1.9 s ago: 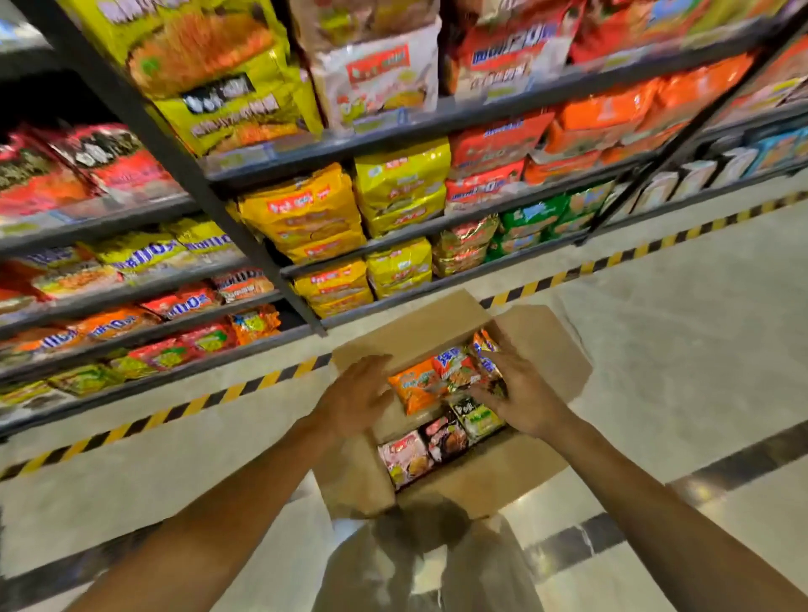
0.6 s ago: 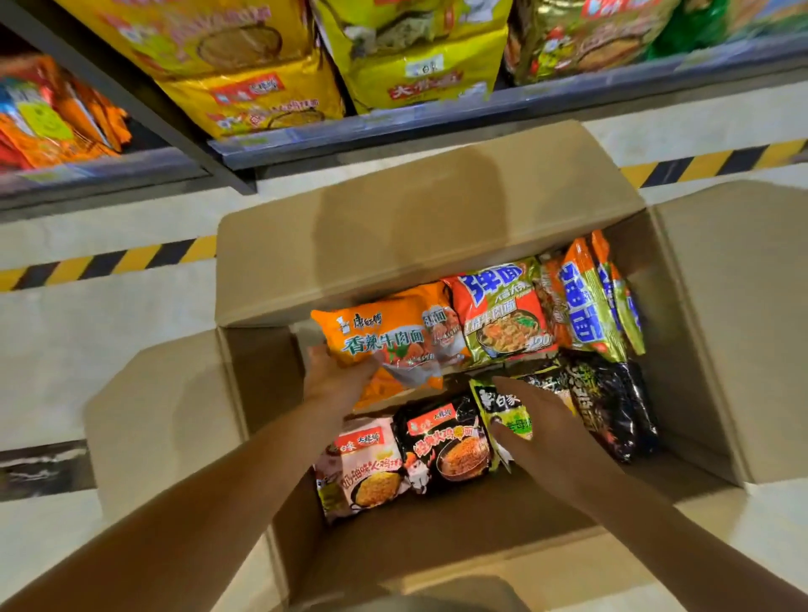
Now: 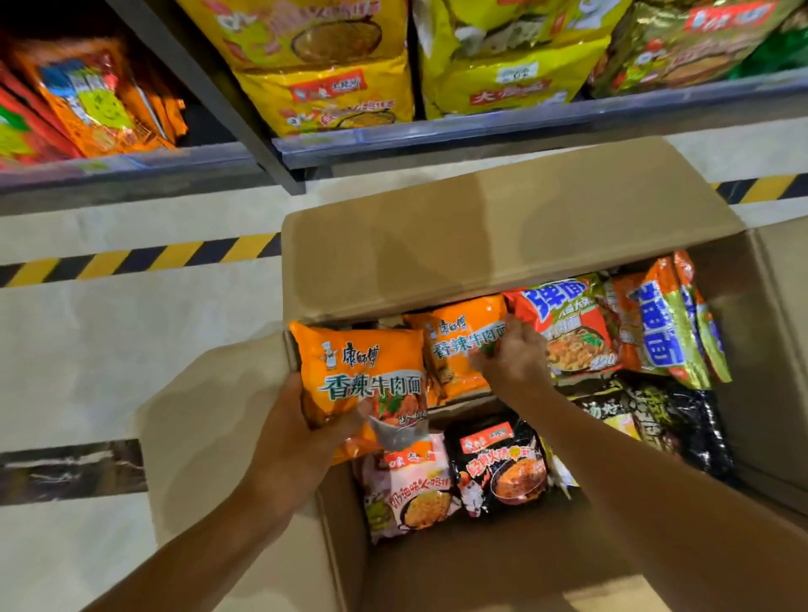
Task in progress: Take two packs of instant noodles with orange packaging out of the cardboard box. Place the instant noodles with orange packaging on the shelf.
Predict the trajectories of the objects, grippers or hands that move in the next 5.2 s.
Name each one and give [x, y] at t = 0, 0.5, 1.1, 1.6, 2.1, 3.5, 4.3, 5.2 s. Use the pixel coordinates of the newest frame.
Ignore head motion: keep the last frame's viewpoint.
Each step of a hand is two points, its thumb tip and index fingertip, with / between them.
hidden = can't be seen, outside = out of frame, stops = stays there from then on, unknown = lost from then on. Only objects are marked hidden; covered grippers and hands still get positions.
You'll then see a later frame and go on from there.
orange instant noodle pack: [364, 385] [297, 379] hidden hidden hidden hidden hidden hidden
left hand: [370, 405]/[350, 375] [303, 394]/[278, 361] unknown
right hand: [464, 353]/[508, 318] [467, 373]/[503, 363] unknown

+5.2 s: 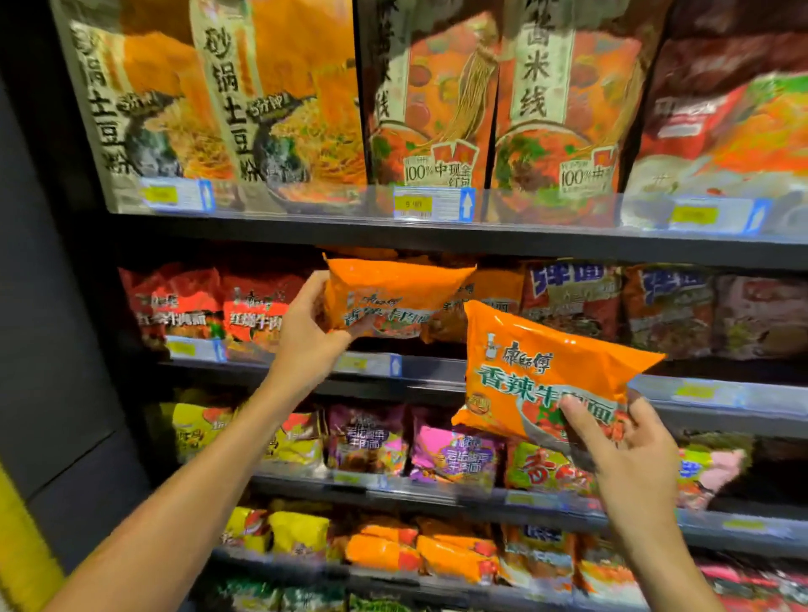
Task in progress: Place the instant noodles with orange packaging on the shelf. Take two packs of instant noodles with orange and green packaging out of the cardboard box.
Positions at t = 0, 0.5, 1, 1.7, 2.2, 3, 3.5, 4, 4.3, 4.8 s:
orange instant noodle pack: [391, 300] [413, 308] [403, 308] [379, 303] [379, 303] [379, 303] [379, 303] [379, 303] hidden hidden
orange instant noodle pack: [549, 382] [556, 333] [514, 306] [476, 318] [461, 316] [469, 312] [472, 312] [472, 312] [472, 312] hidden
left hand: [370, 321]/[356, 285] [390, 322]/[379, 325] [362, 331]/[371, 302] [419, 353]/[404, 321] [417, 350]/[406, 320] [413, 352]/[396, 324] [411, 355]/[408, 321] [592, 448]/[594, 410] outside unknown
right hand: [568, 405]/[582, 379] [573, 352]/[596, 326] [526, 323]/[548, 300] [501, 322]/[527, 336] [477, 308]/[517, 329] [443, 336]/[448, 330] [457, 344]/[468, 321] [682, 518]/[688, 474] outside unknown

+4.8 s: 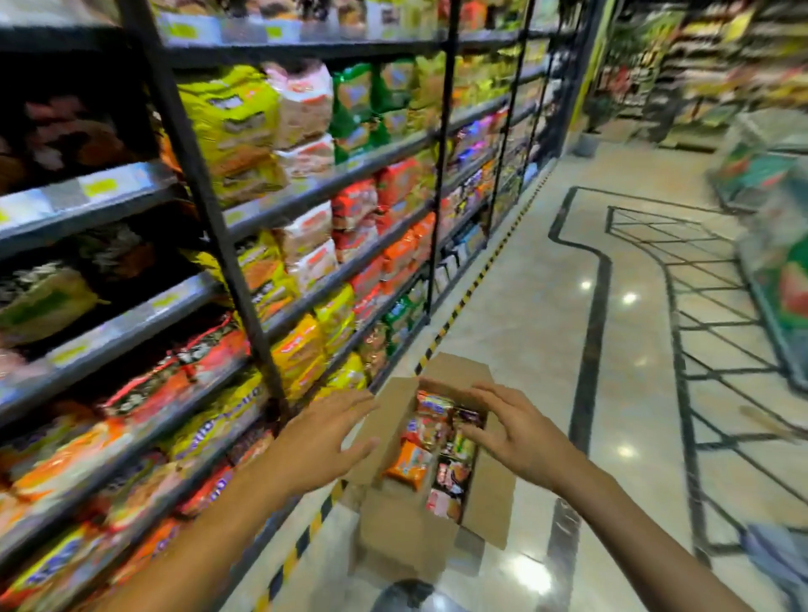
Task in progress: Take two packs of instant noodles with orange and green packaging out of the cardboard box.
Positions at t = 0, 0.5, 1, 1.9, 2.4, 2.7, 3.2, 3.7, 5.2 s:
orange instant noodle pack: [409, 463] [409, 463] [409, 463] [409, 463] [409, 463] [409, 462] [406, 465] [398, 475] [391, 435]
orange instant noodle pack: hidden hidden hidden hidden hidden hidden [407, 446] [406, 459] [411, 416]
left hand: [380, 437]/[380, 403] [430, 398]/[421, 380] [410, 353]/[404, 344] [420, 433]/[412, 438] [418, 471]/[406, 469] [416, 470]/[407, 476] [407, 472]/[405, 475] [404, 479]/[398, 481] [397, 440]/[390, 440]
right hand: [463, 427]/[463, 388] [485, 382]/[482, 359] [463, 333]/[459, 322] [443, 407]/[431, 401] [445, 446]/[434, 442] [445, 450]/[435, 446] [433, 446]/[425, 443] [418, 464]/[410, 453] [413, 414]/[412, 415]

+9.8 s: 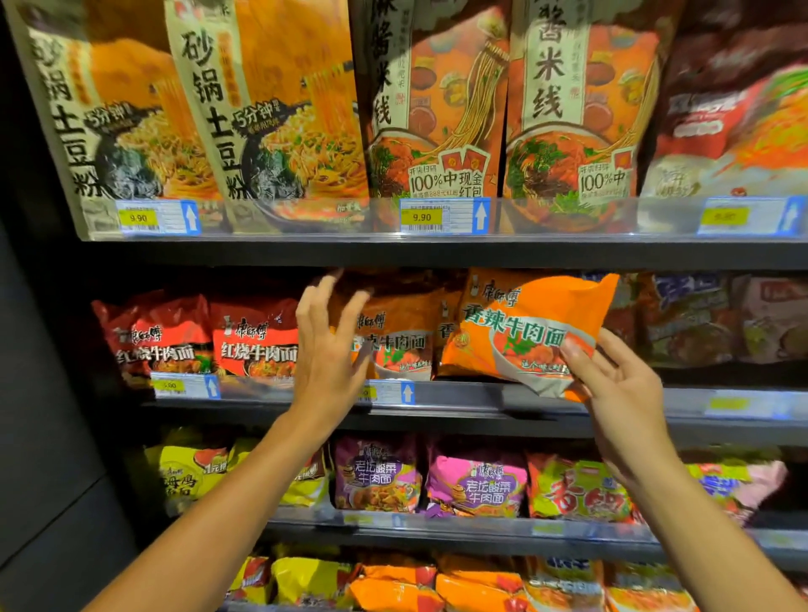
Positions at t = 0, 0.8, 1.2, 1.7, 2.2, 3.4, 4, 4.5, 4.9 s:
orange instant noodle pack: [394, 336] [373, 331] [373, 331] [373, 331] [373, 331] hidden hidden hidden hidden
orange instant noodle pack: [528, 329] [477, 338] [481, 338] [481, 338] [481, 338] hidden hidden hidden hidden
left hand: [364, 342]/[360, 293] [415, 401]/[406, 349] [423, 401]/[409, 354] [447, 448]/[433, 390] outside unknown
right hand: [568, 346]/[568, 320] [509, 361]/[511, 329] [498, 378]/[481, 365] [565, 456]/[549, 404] outside unknown

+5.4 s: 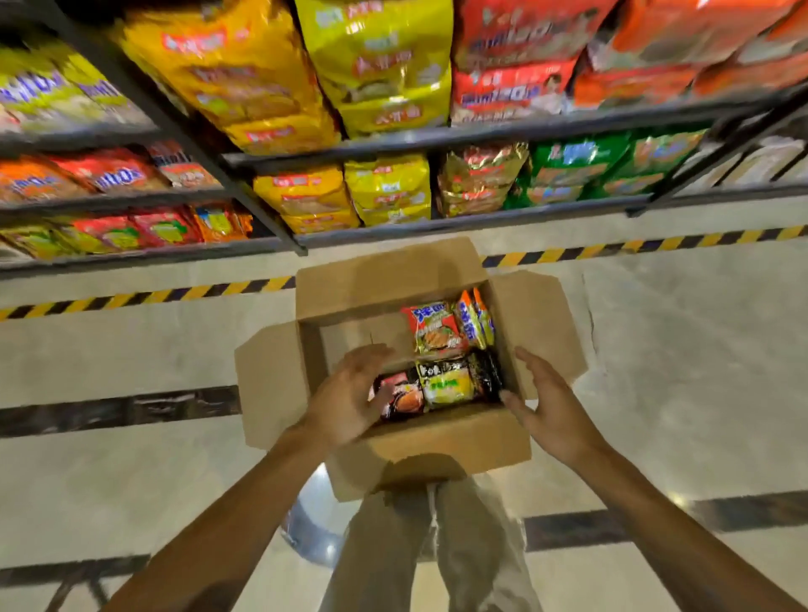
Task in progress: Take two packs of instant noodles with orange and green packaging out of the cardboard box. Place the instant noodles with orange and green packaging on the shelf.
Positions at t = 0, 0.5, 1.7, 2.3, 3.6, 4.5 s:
red-orange and green noodle pack: [434, 328] [434, 328] [434, 328] [427, 324] [153, 363] hidden
orange and green noodle pack: [468, 319] [468, 319] [468, 315] [470, 318] [539, 310] hidden
left hand: [391, 382]/[392, 353] [409, 352]/[409, 330] [416, 344]/[406, 329] [427, 337]/[418, 336] [107, 448]/[95, 391] unknown
right hand: [502, 391]/[515, 346] [475, 351]/[485, 326] [471, 332]/[476, 325] [475, 337]/[478, 330] [618, 399]/[626, 382] unknown

